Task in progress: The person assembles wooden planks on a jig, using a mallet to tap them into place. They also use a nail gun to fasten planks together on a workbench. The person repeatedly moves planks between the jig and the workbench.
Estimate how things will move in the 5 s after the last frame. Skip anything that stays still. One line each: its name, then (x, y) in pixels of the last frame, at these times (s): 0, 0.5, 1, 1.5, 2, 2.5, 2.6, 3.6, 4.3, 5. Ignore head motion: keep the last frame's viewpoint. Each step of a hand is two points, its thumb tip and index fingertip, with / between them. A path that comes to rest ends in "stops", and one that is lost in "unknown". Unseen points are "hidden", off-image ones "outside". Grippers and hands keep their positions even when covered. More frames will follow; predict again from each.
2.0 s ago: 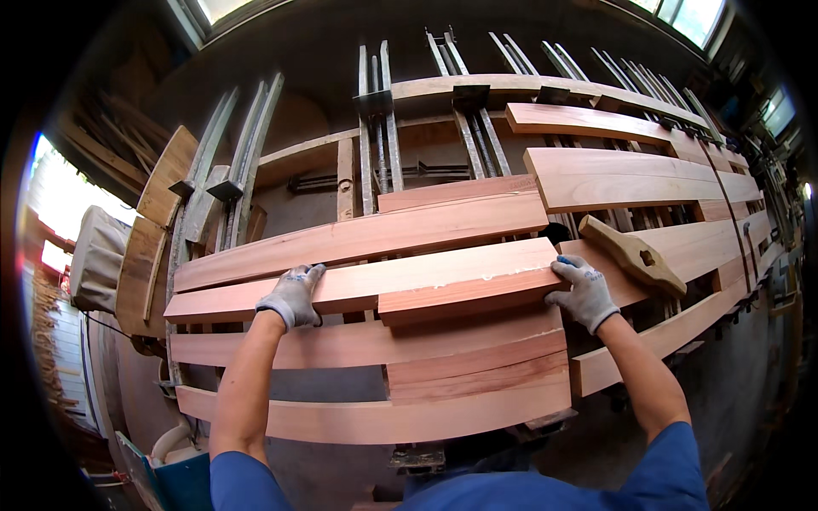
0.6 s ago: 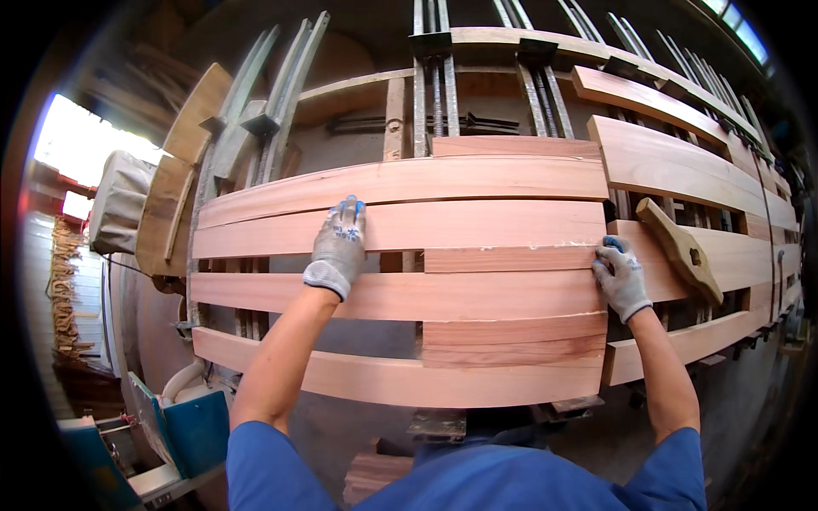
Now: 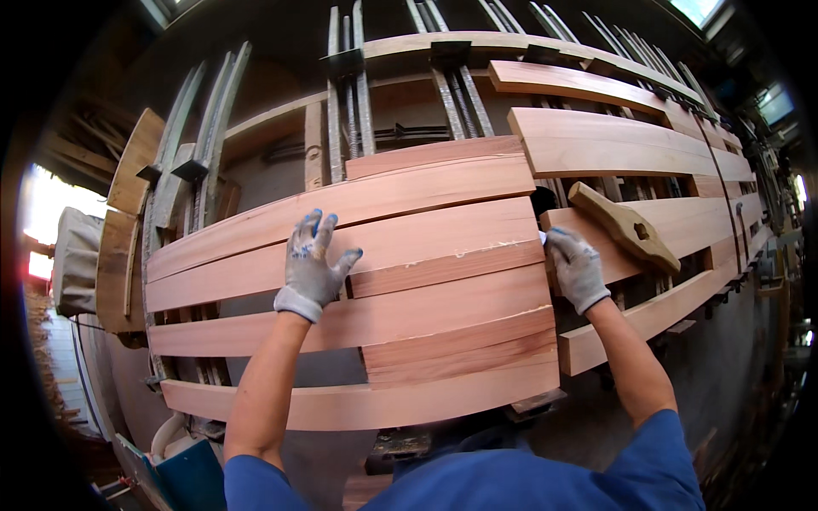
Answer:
long wooden plank with attached block: (367, 199) (375, 192) (379, 199) (358, 203) (355, 206) (347, 208) (346, 208) (348, 211) (333, 191) (333, 191)
left hand: (351, 252)/(332, 218) (435, 176)/(405, 143) (424, 170)/(401, 155) (348, 183)/(312, 162) (328, 187)/(312, 199) (325, 191)/(310, 201) (327, 189)/(312, 198) (440, 171)/(404, 148) (487, 272)/(488, 242) (486, 286)/(469, 264)
right hand: (554, 249)/(551, 238) (565, 254)/(573, 237) (563, 255)/(572, 238) (523, 200)/(526, 206) (523, 202)/(524, 208) (518, 206)/(521, 210) (519, 206)/(522, 208) (524, 196)/(524, 205) (595, 325)/(598, 315) (542, 459)/(538, 462)

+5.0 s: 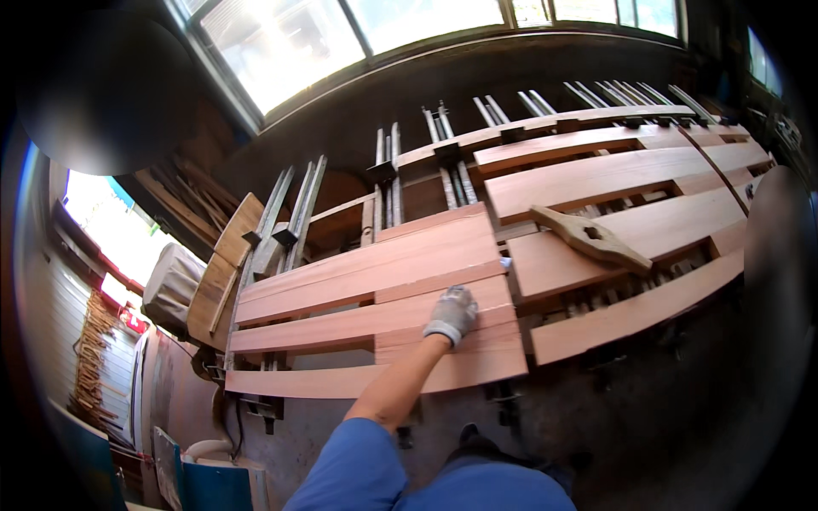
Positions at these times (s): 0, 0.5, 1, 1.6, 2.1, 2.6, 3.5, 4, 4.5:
left hand: (475, 302)/(465, 289) (682, 421)/(689, 406) (748, 387)/(751, 379) (765, 354)/(764, 354) (740, 359)/(735, 361) unknown
right hand: (574, 509)/outside (680, 470)/(672, 473) outside (709, 475)/(699, 484) unknown

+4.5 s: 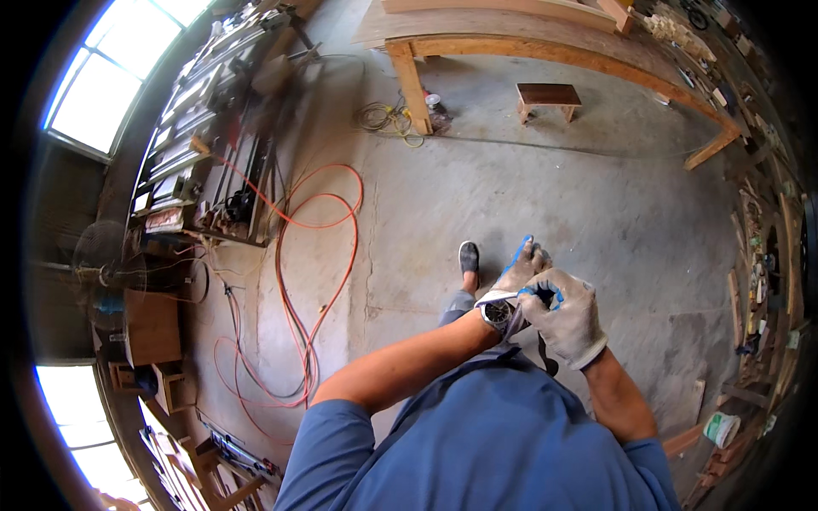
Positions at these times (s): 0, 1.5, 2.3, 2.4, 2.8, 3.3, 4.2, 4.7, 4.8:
long wooden beam: hidden (516, 3) (492, 28) (492, 34) (492, 60) (489, 66) (515, 68) stops
long wooden beam: hidden outside (492, 15) (492, 19) (493, 41) (490, 42) (533, 29) stops
short wooden block: hidden outside outside outside outside outside (541, 4) outside outside
short wooden block: hidden outside outside outside outside outside (523, 4) stops
left hand: (506, 275)/(524, 250) (531, 46)/(520, 36) (518, 36)/(519, 25) (522, 40)/(524, 29) (500, 17)/(477, 6) (476, 14)/(449, 14) (533, 19)/(509, 22) outside (581, 4)/outside
right hand: (524, 298)/(532, 295) (587, 63)/(589, 70) (599, 58)/(600, 38) (605, 68)/(602, 48) (609, 77)/(609, 59) (611, 73)/(609, 53) (555, 23)/(545, 27) (599, 2)/(597, 4) (611, 6)/outside

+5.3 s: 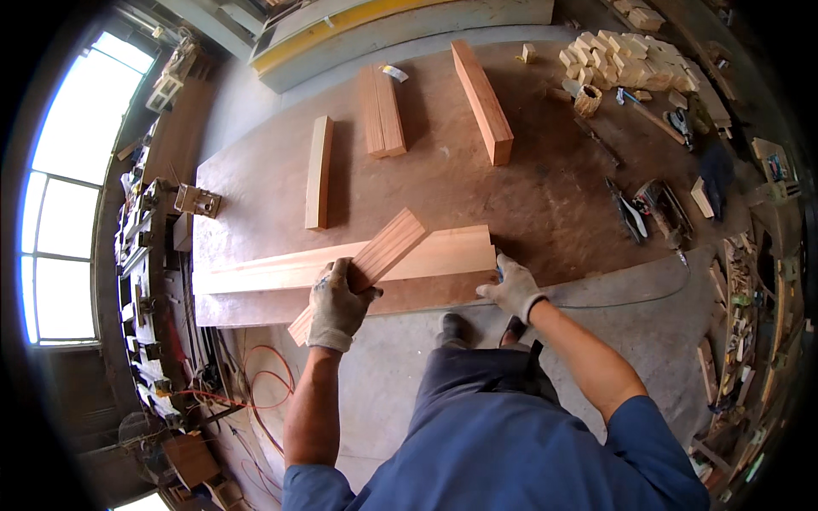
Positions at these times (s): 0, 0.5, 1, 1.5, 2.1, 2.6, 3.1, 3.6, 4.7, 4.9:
long wooden beam: (335, 272) (325, 285) stops
short wooden block: (362, 272) (410, 279) (412, 274) (414, 280) (425, 282) (430, 279) (420, 280) (434, 274) (424, 278) (423, 278)
gray and red pneumatic nail gun: (665, 213) (665, 213) (665, 213) (665, 213) (665, 213) (665, 213) (652, 206) (602, 261) (544, 271) (543, 271)
left hand: (379, 292)/(358, 269) (421, 294)/(417, 267) (411, 293)/(410, 266) (441, 305)/(441, 254) (478, 290)/(474, 265) (470, 287)/(470, 267) (468, 282)/(470, 267) (481, 297)/(479, 256) (478, 287)/(477, 266) (478, 286)/(478, 266)
right hand: (483, 289)/(496, 258) (489, 285)/(494, 255) (481, 289)/(486, 260) (479, 294)/(484, 268) (475, 293)/(480, 268) (558, 256)/(567, 240) (659, 229)/(665, 202) (595, 291)/(593, 273) (546, 302)/(542, 291) (544, 299)/(542, 289)

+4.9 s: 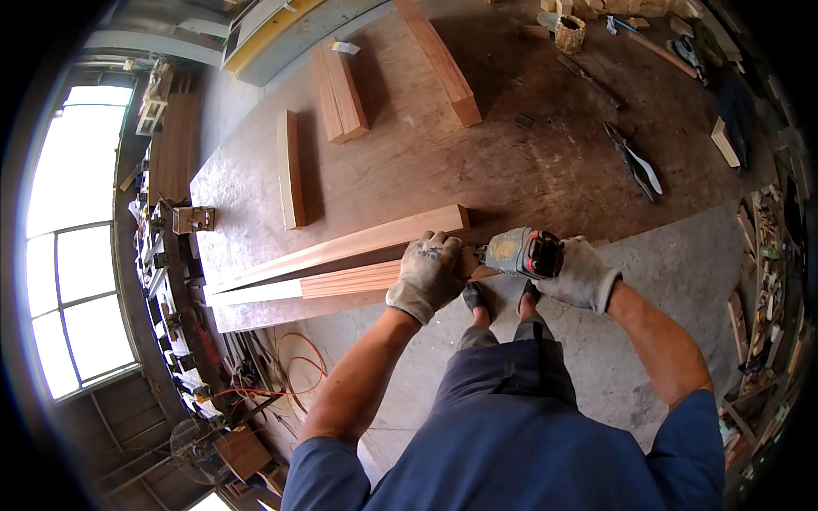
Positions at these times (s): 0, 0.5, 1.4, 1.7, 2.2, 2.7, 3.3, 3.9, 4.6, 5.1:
long wooden beam: (311, 289) (311, 289) (311, 289) (311, 289) (301, 289) (343, 283) (335, 281) (339, 273) stops
short wooden block: (386, 276) (386, 276) (384, 276) (375, 275) (395, 267) (502, 251) (499, 251) (514, 244) stops
gray and red pneumatic nail gun: (525, 254) (526, 255) (544, 256) (549, 252) (503, 246) (408, 214) (329, 250) (339, 248) (332, 265) (339, 262)
left hand: (462, 268)/(459, 246) (461, 264)/(459, 246) (464, 265)/(458, 249) (477, 277)/(465, 235) (371, 275)/(368, 256) (470, 248)/(471, 238) (459, 213)/(467, 198) (477, 223)/(479, 201) (483, 230)/(486, 215) (481, 230)/(485, 222)
right hand: (537, 279)/(535, 266) (539, 280)/(537, 269) (551, 284)/(548, 271) (564, 275)/(559, 249) (529, 280)/(529, 230) (453, 246)/(451, 206) (372, 259)/(384, 237) (380, 246)/(389, 229) (367, 256)/(377, 237) (371, 253)/(383, 230)

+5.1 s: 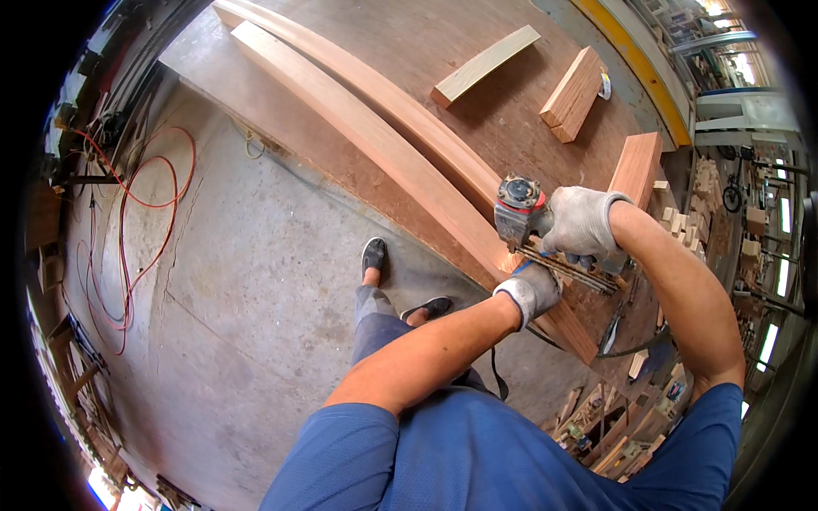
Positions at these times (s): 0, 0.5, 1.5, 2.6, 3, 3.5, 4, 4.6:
long wooden beam: (426, 183) (423, 183) (433, 188) (393, 165) (354, 138) (331, 107) stops
long wooden beam: (413, 114) (413, 114) (413, 114) (413, 114) (413, 133) (397, 133) (409, 155) (530, 217)
short wooden block: (556, 313) (556, 313) (551, 309) (484, 260) (449, 236) (432, 199) stops
short wooden block: (484, 64) (484, 64) (484, 64) (484, 64) (484, 64) (484, 64) (485, 65) (622, 209)
gray and red pneumatic nail gun: (523, 217) (517, 219) (619, 235) (595, 303) (602, 316) stops
left hand: (552, 285)/(547, 278) (551, 287)/(549, 278) (531, 279)/(530, 274) (421, 207)/(434, 198) (385, 187)/(396, 180) (450, 97)/(441, 57) (453, 112)/(436, 101) (569, 315)/(566, 289)
right hand: (549, 246)/(558, 237) (548, 250)/(555, 243) (610, 273)/(611, 260) (571, 307)/(591, 298) (539, 282)/(561, 268) (527, 282)/(544, 267) (533, 304)/(554, 290) (599, 289)/(596, 274)

